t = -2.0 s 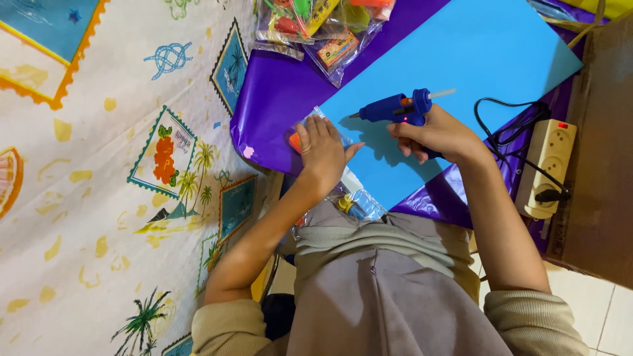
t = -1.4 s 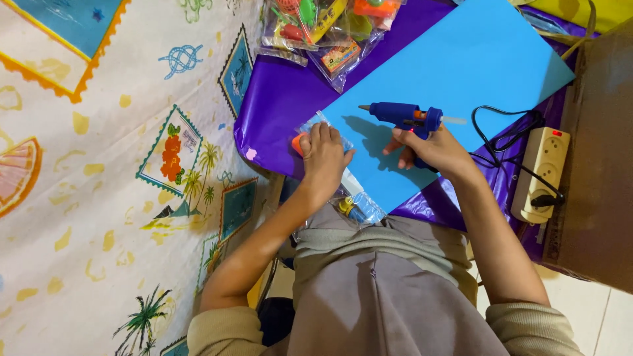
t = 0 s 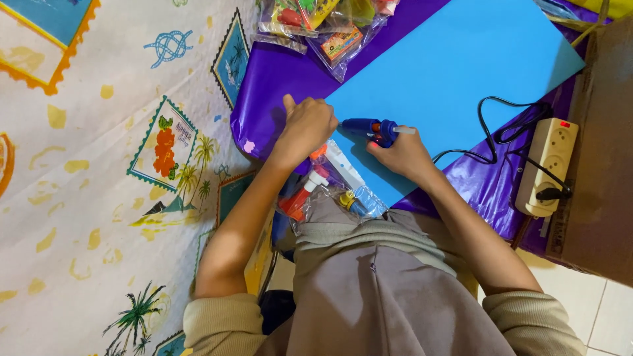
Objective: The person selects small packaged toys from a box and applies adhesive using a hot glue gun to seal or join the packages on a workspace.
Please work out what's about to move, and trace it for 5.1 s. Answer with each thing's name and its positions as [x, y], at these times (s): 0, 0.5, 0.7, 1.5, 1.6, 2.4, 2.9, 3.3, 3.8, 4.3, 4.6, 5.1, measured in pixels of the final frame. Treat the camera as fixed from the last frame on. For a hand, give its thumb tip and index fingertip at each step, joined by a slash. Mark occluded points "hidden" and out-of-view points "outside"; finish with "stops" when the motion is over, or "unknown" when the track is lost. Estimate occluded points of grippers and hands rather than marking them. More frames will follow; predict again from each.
blue hot glue gun: [374, 131] [374, 132] [374, 132] [375, 134] [375, 133] [378, 137] [372, 129] [372, 122] [418, 124] [420, 113] [418, 116] [420, 118]
left hand: [329, 120]/[326, 125] [330, 120]/[326, 124] [328, 122]/[325, 126] [329, 120]/[325, 125] [328, 119]/[325, 124] [327, 118]/[324, 124] [326, 121]/[323, 124] [332, 125]/[327, 127] [342, 145]/[331, 133] [341, 151]/[330, 127] stops
right hand: [368, 141]/[384, 145] [369, 142]/[386, 152] [369, 142]/[387, 152] [369, 144]/[388, 153] [370, 145]/[389, 154] [373, 148]/[391, 158] [370, 143]/[388, 147] [375, 143]/[400, 150] [416, 146]/[436, 163] [398, 123]/[400, 143] [394, 128]/[396, 144] [396, 130]/[394, 148]

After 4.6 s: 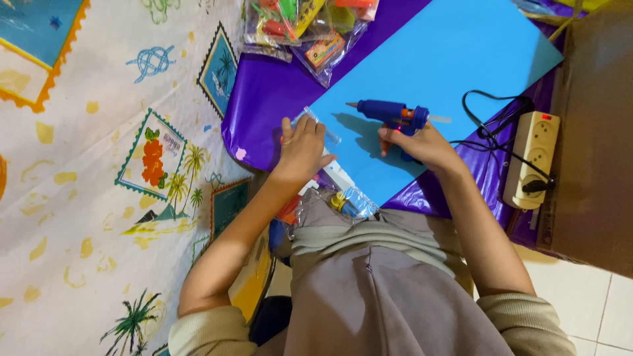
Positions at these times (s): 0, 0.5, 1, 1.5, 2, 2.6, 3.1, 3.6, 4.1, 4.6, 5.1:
blue hot glue gun: [399, 117] [400, 119] [400, 118] [398, 121] [401, 122] [393, 131] [373, 148] [367, 144] [368, 144] stops
left hand: [331, 155]/[319, 129] [333, 155]/[322, 131] [330, 154]/[321, 132] [333, 156]/[324, 133] [335, 148]/[327, 137] [323, 139]/[325, 140] stops
right hand: [376, 130]/[379, 145] [378, 132]/[377, 148] [375, 133]/[377, 147] [371, 133]/[374, 146] [371, 134]/[374, 145] [371, 140]/[376, 157] [364, 159]/[374, 165] [359, 153]/[374, 161] [360, 155]/[374, 160] [360, 157]/[375, 162] [362, 159]/[380, 166]

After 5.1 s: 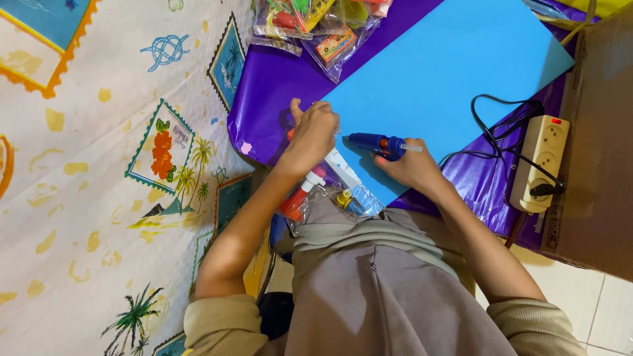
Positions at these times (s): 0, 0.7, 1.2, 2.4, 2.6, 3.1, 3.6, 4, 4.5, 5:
blue hot glue gun: [381, 145] [382, 148] [381, 149] [386, 125] [404, 121] [405, 126] [406, 124] [408, 130] [413, 137] [416, 162]
left hand: [328, 134]/[334, 133] [329, 132]/[334, 132] [330, 133]/[335, 132] [336, 134]/[336, 133] [338, 143]/[336, 135] [332, 151]/[336, 137] [331, 155]/[341, 133] [332, 155]/[339, 140] [341, 154]/[341, 136] [345, 161]/[342, 136]
right hand: [371, 157]/[388, 164] [374, 160]/[393, 165] [379, 161]/[397, 169] [386, 146]/[403, 148] [398, 135]/[410, 143] [395, 140]/[397, 148] [392, 139]/[395, 152] [392, 145]/[394, 154] [414, 172]/[415, 147] [452, 177]/[436, 159]

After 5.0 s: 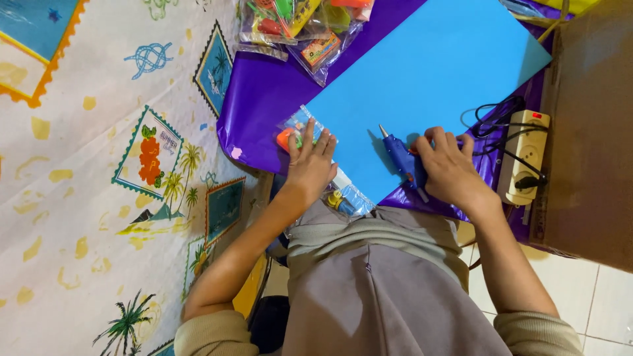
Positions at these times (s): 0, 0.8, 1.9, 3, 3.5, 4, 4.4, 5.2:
blue hot glue gun: [404, 161] [415, 155] [415, 155] [415, 155] [415, 155] [415, 155] [415, 155] hidden
clear packet with orange and green toy: [299, 135] [306, 135] [312, 143] [304, 138] [304, 138] [304, 138] [304, 138] hidden
left hand: [335, 162]/[331, 138] [322, 137]/[314, 125] [310, 126]/[306, 121] [290, 105]/[288, 100] [303, 96]/[305, 78] [389, 119]/[397, 104] [527, 159]/[557, 142] [625, 196]/outside
right hand: [439, 174]/[423, 157] [360, 154]/[338, 142] [357, 159]/[336, 146] unknown

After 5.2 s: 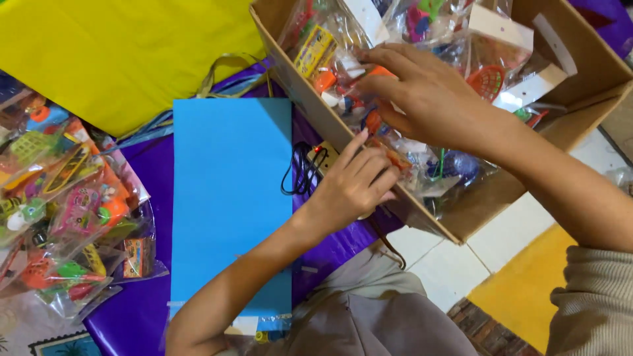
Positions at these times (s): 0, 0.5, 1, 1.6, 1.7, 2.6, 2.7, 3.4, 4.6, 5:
clear packet with orange box: [394, 158] [394, 158] [394, 158] [394, 158] [394, 158] [394, 158] [394, 158] [394, 158] [394, 158] [422, 144]
clear packet with yellow box: [315, 51] [315, 51] [315, 51] [315, 51] [315, 51] [315, 51] [315, 51] [315, 51] [337, 75] [325, 61]
clear packet with orange toy and small bottle: [374, 84] [389, 95] [378, 70] [372, 97] [379, 101] [398, 65] [398, 65] [398, 65] [398, 65] hidden
right hand: [380, 102]/[356, 87] [398, 138]/[391, 132] [390, 77]/[393, 70] [390, 140]/[373, 130] [393, 153]/[374, 150] [432, 63]/[390, 29] [423, 54]/[394, 47] [418, 72]/[396, 68] [373, 94]/[352, 84] [439, 192]/[438, 196]

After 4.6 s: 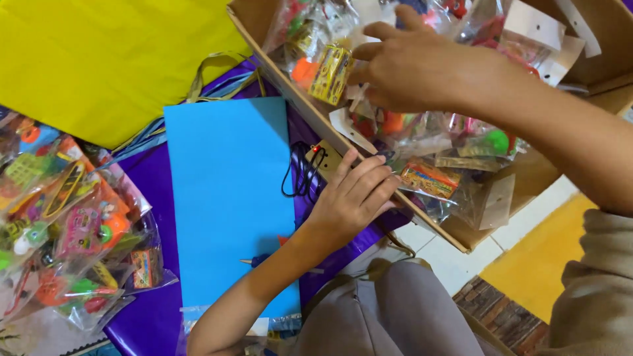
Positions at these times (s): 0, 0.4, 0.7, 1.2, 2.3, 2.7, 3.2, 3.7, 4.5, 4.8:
cardboard box of toy packets: [440, 84] [442, 80] [436, 85] [437, 86] [424, 87] [421, 88] [423, 85] [424, 82] [419, 80] [417, 84]
clear packet with red toy racket: [514, 99] [514, 99] [514, 99] [514, 99] [504, 69] [511, 63] [511, 63] [501, 53] [445, 75] [436, 79]
clear packet with orange box: [429, 181] [417, 160] [411, 100] [420, 124] stops
clear packet with yellow box: [330, 73] [316, 59] stops
left hand: [397, 198]/[397, 179] [399, 197]/[397, 176] [400, 200]/[395, 176] [400, 200]/[393, 176] [397, 200]/[384, 189] [396, 200]/[385, 188] [399, 201]/[383, 190] [396, 202]/[382, 189] [394, 208]/[385, 187] [391, 210]/[382, 189]
right hand: [369, 94]/[347, 83] [446, 196]/[445, 198] [436, 131]/[420, 120] [441, 190]/[437, 196] [422, 178]/[422, 184] [423, 177]/[402, 168] [515, 139]/[510, 148] [470, 133]/[460, 128] [490, 100]/[487, 83] [480, 87]/[483, 96]

